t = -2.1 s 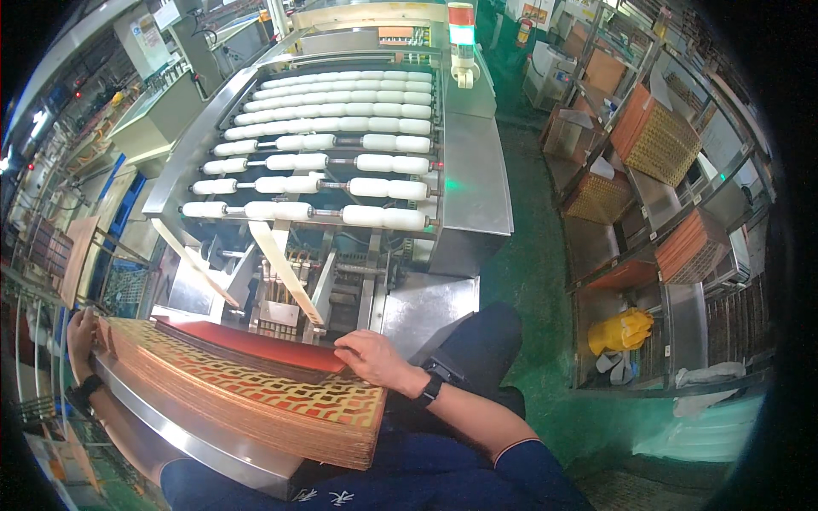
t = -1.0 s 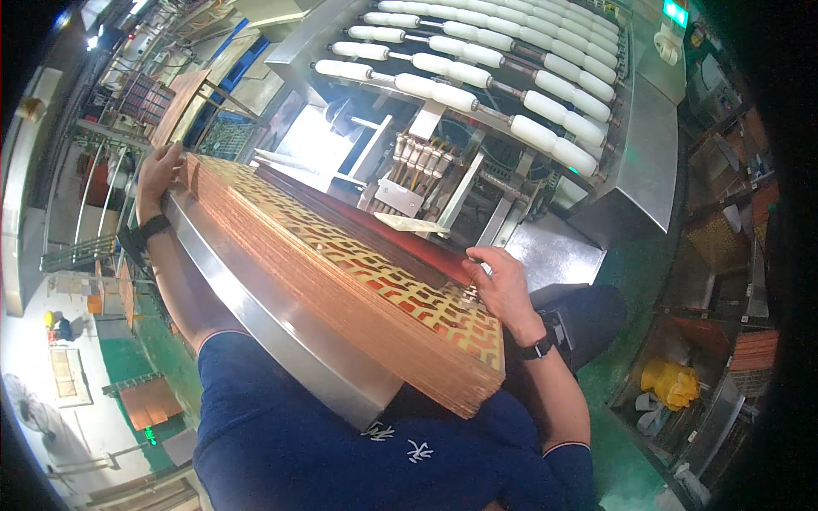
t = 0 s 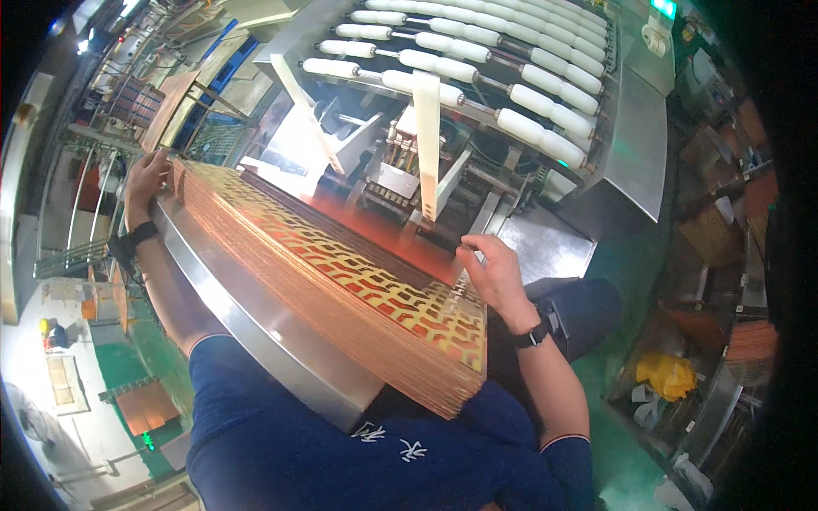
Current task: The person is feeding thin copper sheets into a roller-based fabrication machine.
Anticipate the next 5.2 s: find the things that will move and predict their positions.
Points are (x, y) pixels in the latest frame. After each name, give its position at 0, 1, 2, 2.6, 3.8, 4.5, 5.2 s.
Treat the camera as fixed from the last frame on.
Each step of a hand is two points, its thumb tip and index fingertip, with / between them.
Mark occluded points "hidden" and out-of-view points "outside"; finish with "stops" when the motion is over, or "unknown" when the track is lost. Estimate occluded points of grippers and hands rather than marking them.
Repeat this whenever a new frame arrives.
thin copper sheet: (368, 234) (668, 139) (668, 139) (668, 139) (668, 139) (668, 139) hidden
left hand: (163, 148)/(166, 154) (329, 81)/(320, 82) (514, 127)/(492, 115) (203, 153)/(207, 147) unknown

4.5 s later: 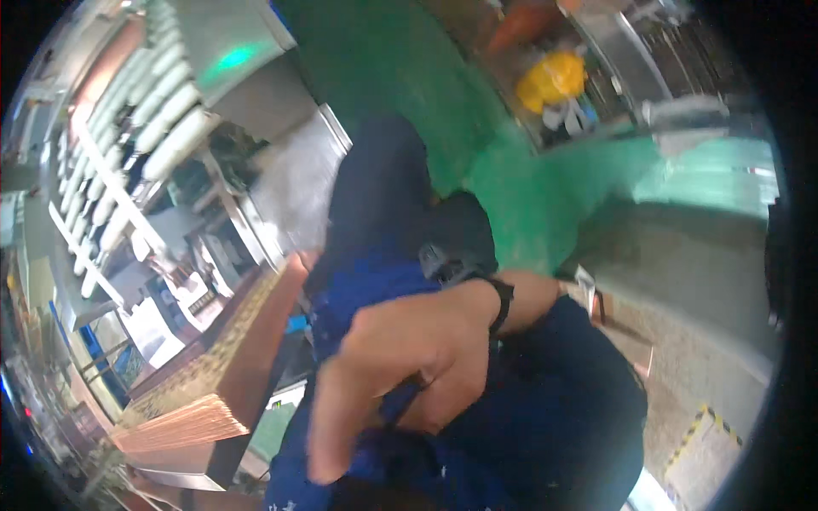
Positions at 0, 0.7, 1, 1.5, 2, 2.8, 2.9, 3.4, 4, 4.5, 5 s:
thin copper sheet: hidden (173, 345) (163, 352) (174, 350) (172, 346) (167, 343) (166, 341) (154, 346) (145, 287) (52, 116) (52, 116)
right hand: (404, 454)/(320, 471) (204, 304)/(222, 294) (203, 327)/(213, 317) (194, 304)/(200, 301) (211, 296)/(205, 288) (213, 298)/(212, 291) (213, 297)/(212, 289) (217, 301)/(214, 292) (205, 256)/(200, 242) (221, 314)/(224, 298) (209, 292)/(211, 283)

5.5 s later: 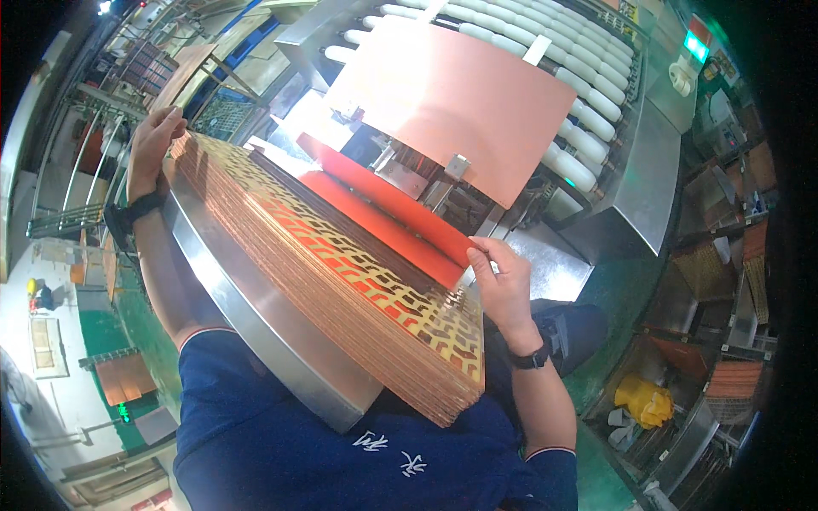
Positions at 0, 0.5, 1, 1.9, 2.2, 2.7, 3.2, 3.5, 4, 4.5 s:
thin copper sheet: (387, 199) (393, 216) (374, 214) stops
left hand: (177, 107)/(180, 110) (175, 110)/(182, 115) (173, 111)/(179, 119) (176, 113)/(177, 123) (176, 111)/(177, 122) (176, 108)/(173, 126) (175, 110)/(178, 124) stops
right hand: (469, 252)/(472, 240) (463, 257)/(466, 248) (455, 259)/(458, 250) (449, 261)/(450, 250) stops

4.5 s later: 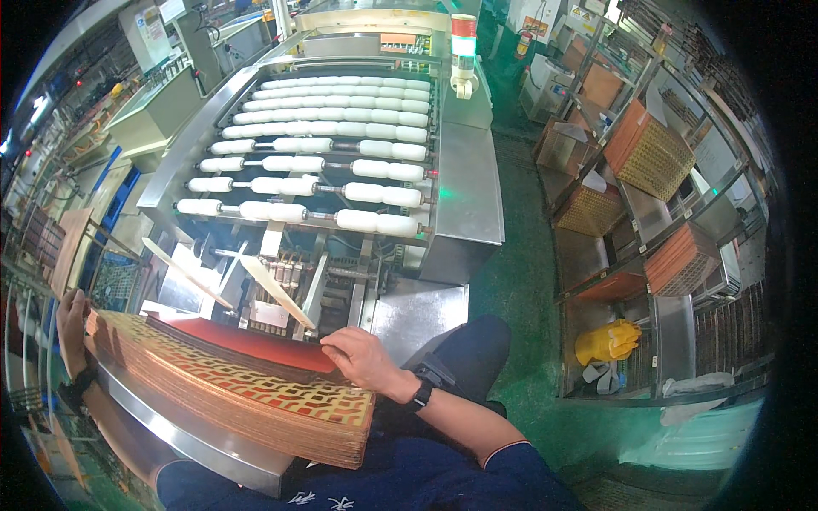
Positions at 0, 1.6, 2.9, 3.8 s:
thin copper sheet: (245, 342) (251, 348) (265, 236) (265, 236)
thin copper sheet: hidden hidden (255, 324) (250, 342)
right hand: (326, 352)/(325, 343) (332, 358)/(332, 346) (334, 338)/(336, 327) (332, 348)/(331, 340)

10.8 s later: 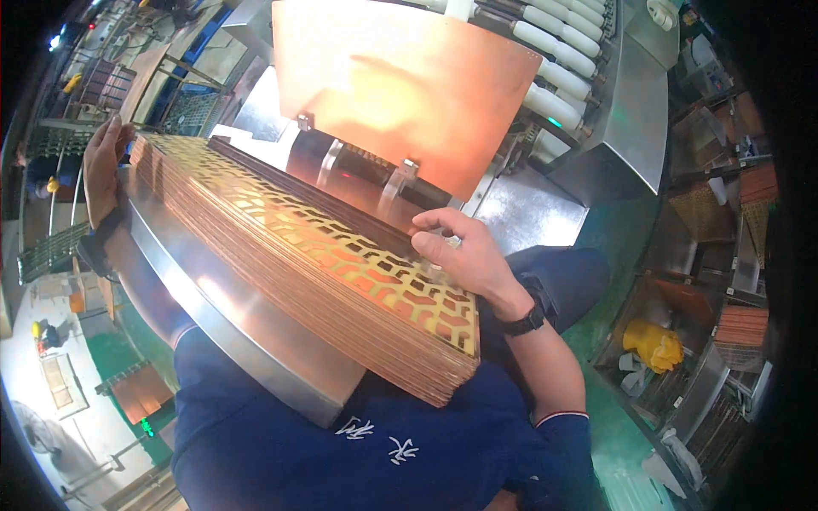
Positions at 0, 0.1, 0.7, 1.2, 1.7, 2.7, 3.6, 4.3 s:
thin copper sheet: hidden hidden (318, 187) (329, 192) (338, 186) (325, 186) (317, 186) (315, 185)
right hand: (416, 241)/(422, 226) (416, 236)/(419, 221) (412, 229)/(414, 225) (422, 207)/(419, 205) (426, 211)/(428, 200) (420, 218)/(421, 208) (413, 229)/(411, 215) (415, 227)/(414, 217)

